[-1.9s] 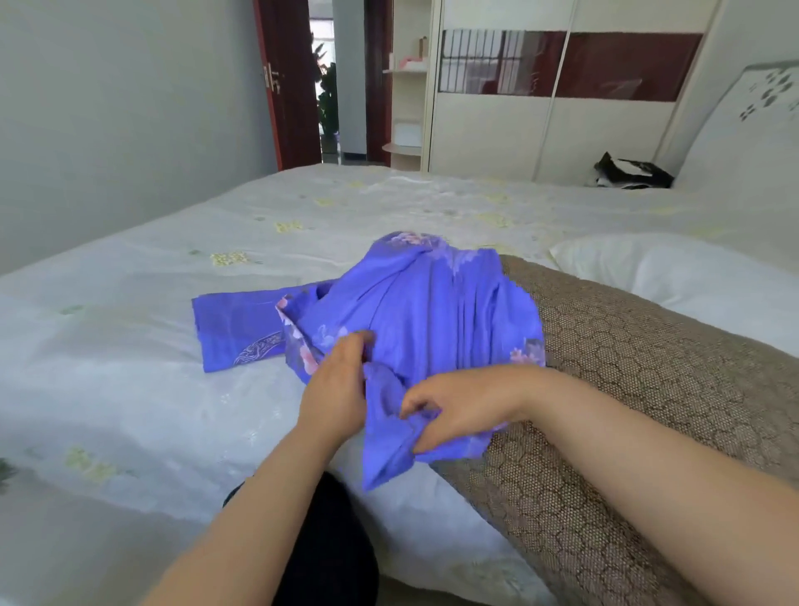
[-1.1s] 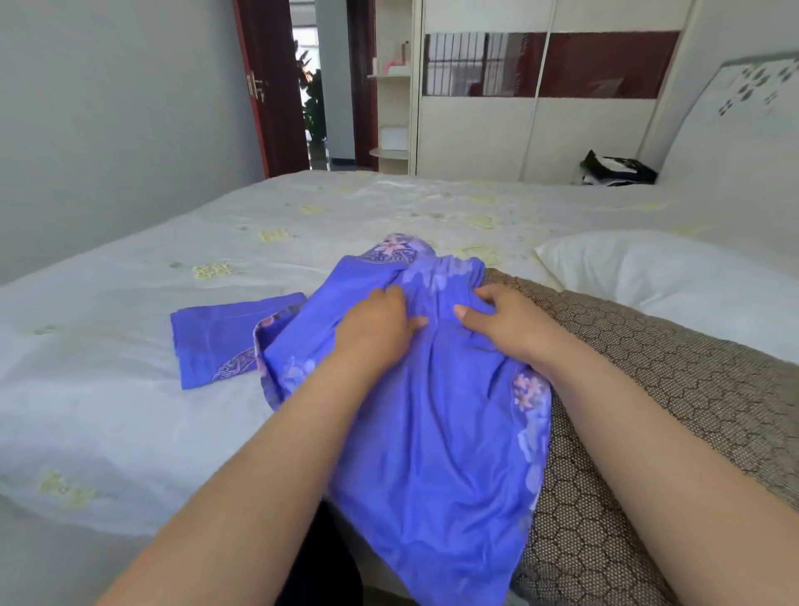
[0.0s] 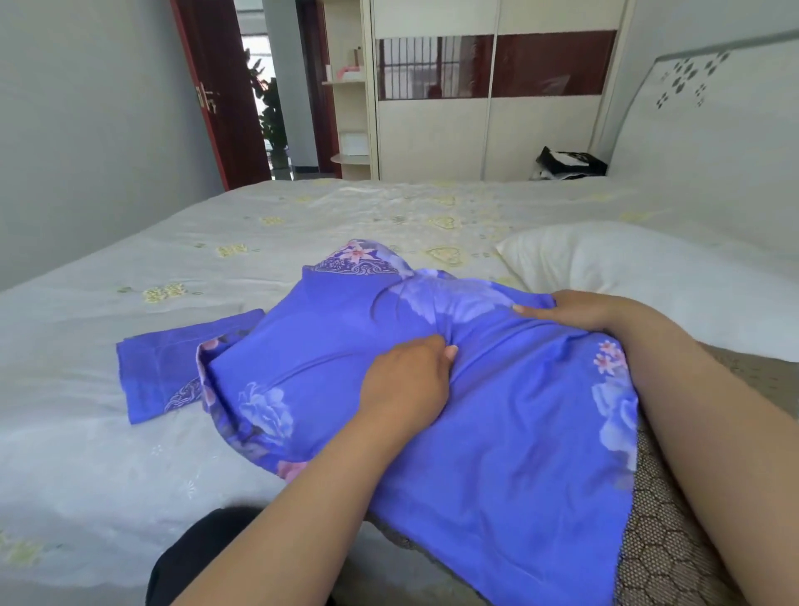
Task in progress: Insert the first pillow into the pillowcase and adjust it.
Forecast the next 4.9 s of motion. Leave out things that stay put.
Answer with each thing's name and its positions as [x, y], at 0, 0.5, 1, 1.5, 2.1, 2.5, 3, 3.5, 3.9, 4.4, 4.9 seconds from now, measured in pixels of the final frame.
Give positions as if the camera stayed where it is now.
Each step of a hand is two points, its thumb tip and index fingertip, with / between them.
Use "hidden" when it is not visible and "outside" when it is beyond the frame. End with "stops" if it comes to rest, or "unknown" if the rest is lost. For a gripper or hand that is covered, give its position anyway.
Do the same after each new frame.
purple floral pillowcase: [456, 394] [444, 319] [423, 306] [460, 304] [440, 316] [453, 331] [441, 340] [419, 338] [441, 342] [429, 312] [429, 315]
pillow with brown woven and blue floral sides: [662, 487] [525, 462] [531, 453] [525, 452] [551, 459] [545, 454] [579, 435] [545, 420] [588, 446] [508, 441] [478, 495]
left hand: [452, 344]/[439, 362] [421, 238]/[414, 241] [453, 321]/[450, 335] [445, 342]/[441, 344] [497, 361]/[459, 372] [435, 289]/[424, 288] [471, 182]/[440, 199] [433, 195]/[427, 205] [414, 184]/[405, 188] [408, 349]/[401, 330] [316, 372]/[353, 381]
right hand: [506, 302]/[532, 325] [549, 274]/[538, 281] [516, 310]/[510, 297] [505, 315]/[530, 338] [534, 295]/[534, 298] [517, 303]/[529, 323] [508, 336]/[509, 332] [454, 250]/[477, 280] [528, 341]/[577, 352] [441, 378]/[442, 340] [397, 460]/[399, 432]

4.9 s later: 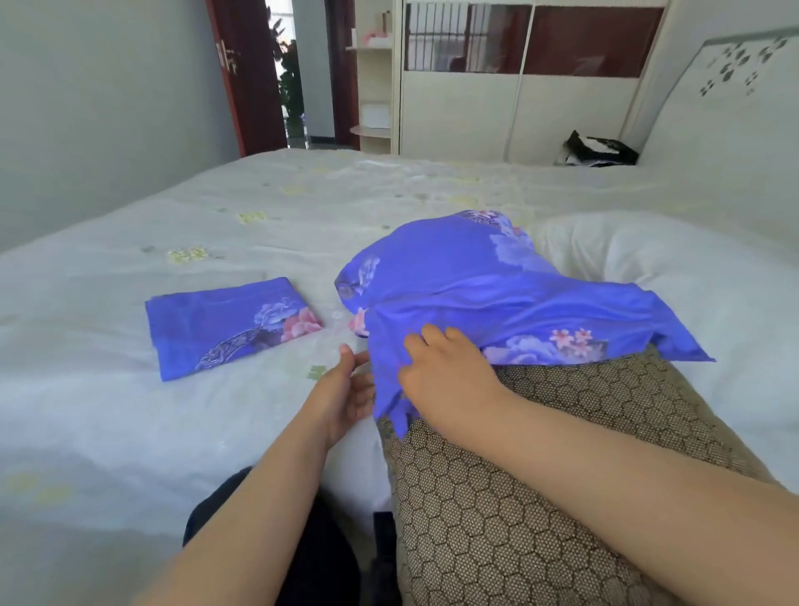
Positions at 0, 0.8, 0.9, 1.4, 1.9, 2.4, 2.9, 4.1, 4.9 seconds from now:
purple floral pillowcase: [468, 294] [461, 306] [465, 305] [443, 305] [469, 318] [480, 358] [489, 365] [394, 397] [485, 441]
pillow with brown woven and blue floral sides: [524, 475] [536, 430] [543, 427] [549, 465] [565, 476] [605, 535] [615, 519] [551, 290] [440, 257]
left hand: [347, 344]/[383, 355] [375, 293]/[375, 297] [377, 295]/[380, 291] [381, 269]/[372, 253] [495, 378]/[494, 383] [514, 433]/[476, 465] [428, 351]/[403, 314] [376, 294]/[346, 306] [450, 323]/[418, 336]
right hand: [431, 435]/[435, 408] [376, 402]/[374, 400] [356, 412]/[357, 406] [475, 351]/[434, 342] [578, 344]/[556, 320] [638, 351]/[592, 360] [547, 285]/[556, 279] [581, 358]/[579, 346] [543, 309]/[549, 256]

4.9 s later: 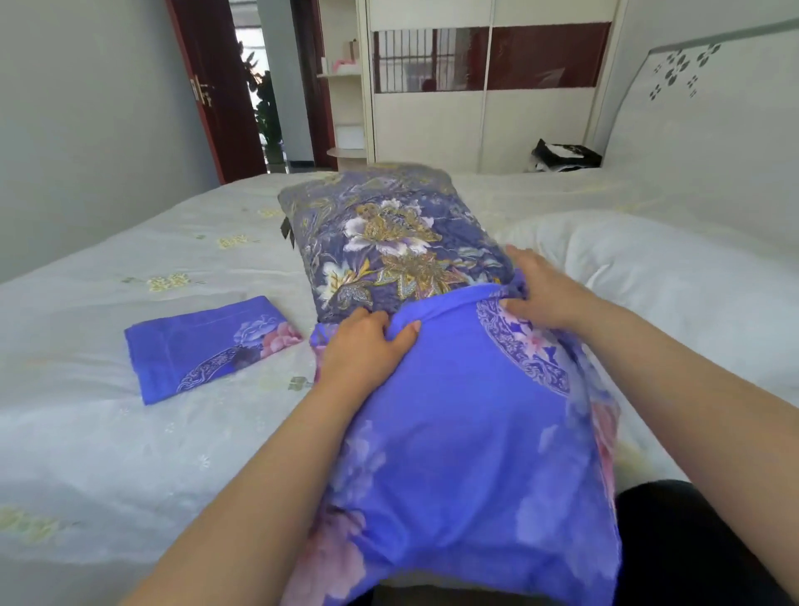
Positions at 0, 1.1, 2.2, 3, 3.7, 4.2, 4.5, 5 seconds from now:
purple floral pillowcase: [456, 431] [414, 380] [430, 404] [439, 385] [435, 383] [437, 381] [434, 382] [455, 356]
pillow with brown woven and blue floral sides: [399, 262] [390, 244] [411, 257] [437, 234] stops
left hand: [414, 322]/[385, 337] [336, 291]/[327, 289] [344, 356]/[360, 377] [365, 321]/[349, 301] [357, 352]/[328, 340] [326, 337]/[327, 342] [308, 325]/[312, 334] [358, 316]/[374, 338]
right hand: [501, 303]/[504, 255] [478, 281]/[486, 275] [506, 363]/[537, 325] [502, 330]/[513, 324] [496, 371]/[528, 335] [518, 373]/[541, 356] [535, 345]/[551, 353] [541, 306]/[543, 320]

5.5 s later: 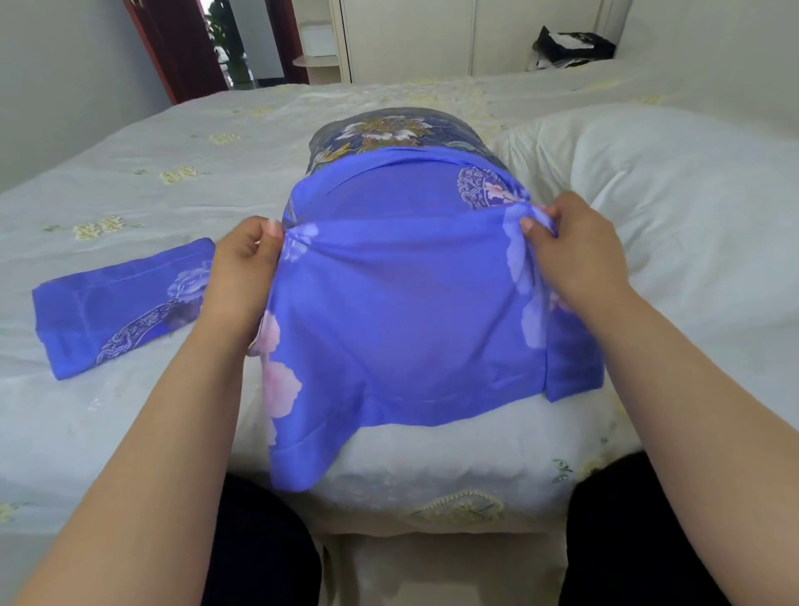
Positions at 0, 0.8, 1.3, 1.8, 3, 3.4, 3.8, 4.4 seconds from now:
purple floral pillowcase: [412, 294] [416, 305] [429, 305] [436, 300] [452, 314] [435, 313] stops
pillow with brown woven and blue floral sides: [397, 137] [383, 145] [389, 141] [393, 137] [398, 138] stops
left hand: [281, 225]/[288, 245] [322, 262]/[335, 275] [305, 295]/[280, 306] [270, 295]/[278, 306] [264, 305]/[278, 322] [244, 293]/[244, 304] [272, 279]/[279, 305] [275, 256]/[274, 274]
right hand: [527, 220]/[545, 229] [526, 238]/[552, 266] [554, 269]/[580, 272] [633, 294]/[591, 266] [673, 379]/[662, 372] [557, 312]/[575, 296] [557, 305]/[578, 303] [552, 297]/[572, 295]

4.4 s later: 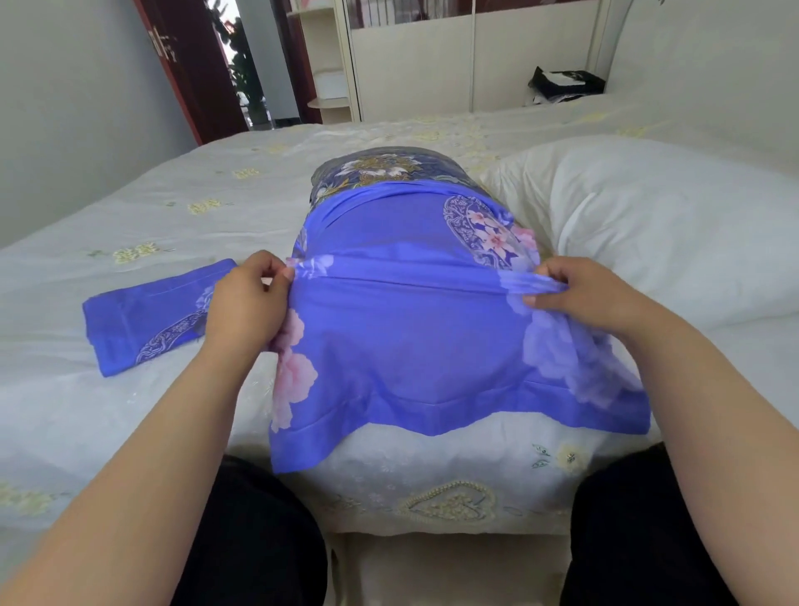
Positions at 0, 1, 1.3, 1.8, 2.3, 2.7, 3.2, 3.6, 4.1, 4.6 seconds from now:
purple floral pillowcase: [418, 312] [409, 299] [418, 315] [398, 320] [418, 289] [383, 302] [388, 329] [392, 328] [384, 318] [384, 312]
pillow with brown woven and blue floral sides: [390, 170] [394, 171] [384, 178] [371, 181] [323, 188] [301, 195] [304, 199] [307, 197] [309, 195] [323, 195]
left hand: [289, 266]/[287, 281] [305, 276]/[318, 283] [335, 275]/[341, 292] [332, 291]/[332, 317] [280, 306]/[265, 333] [279, 335]/[285, 350] [301, 326]/[308, 341] [299, 331]/[316, 338] unknown
right hand: [520, 298]/[535, 295] [494, 272]/[499, 278] [516, 257]/[527, 269] [424, 268]/[424, 251] [320, 319]/[340, 320] [283, 290]/[310, 296] [312, 315]/[331, 324] [278, 315]/[312, 306] [299, 292]/[321, 302] [327, 244]/[350, 255]

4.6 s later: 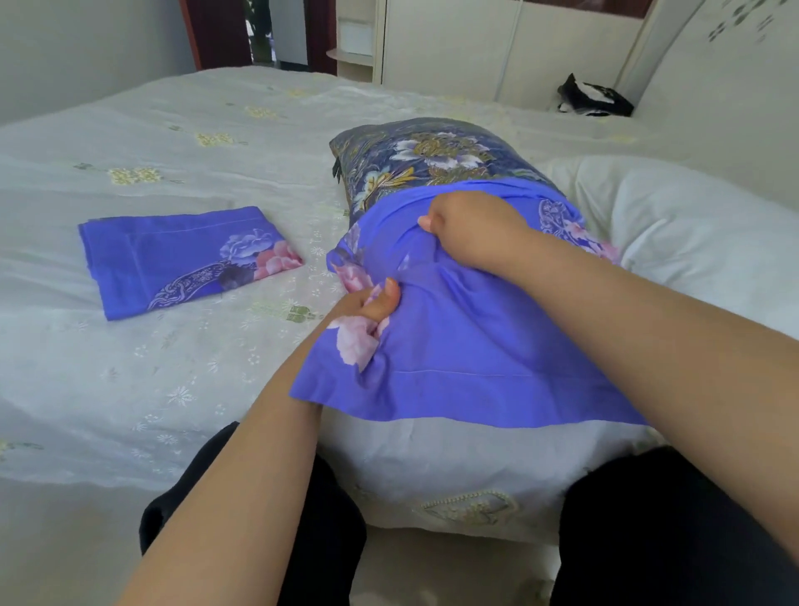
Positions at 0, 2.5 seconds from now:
purple floral pillowcase: [468, 306] [502, 301]
pillow with brown woven and blue floral sides: [431, 160] [532, 156]
left hand: [388, 269]/[393, 289] [417, 246]/[439, 222]
right hand: [421, 217]/[440, 235] [584, 283]/[584, 254]

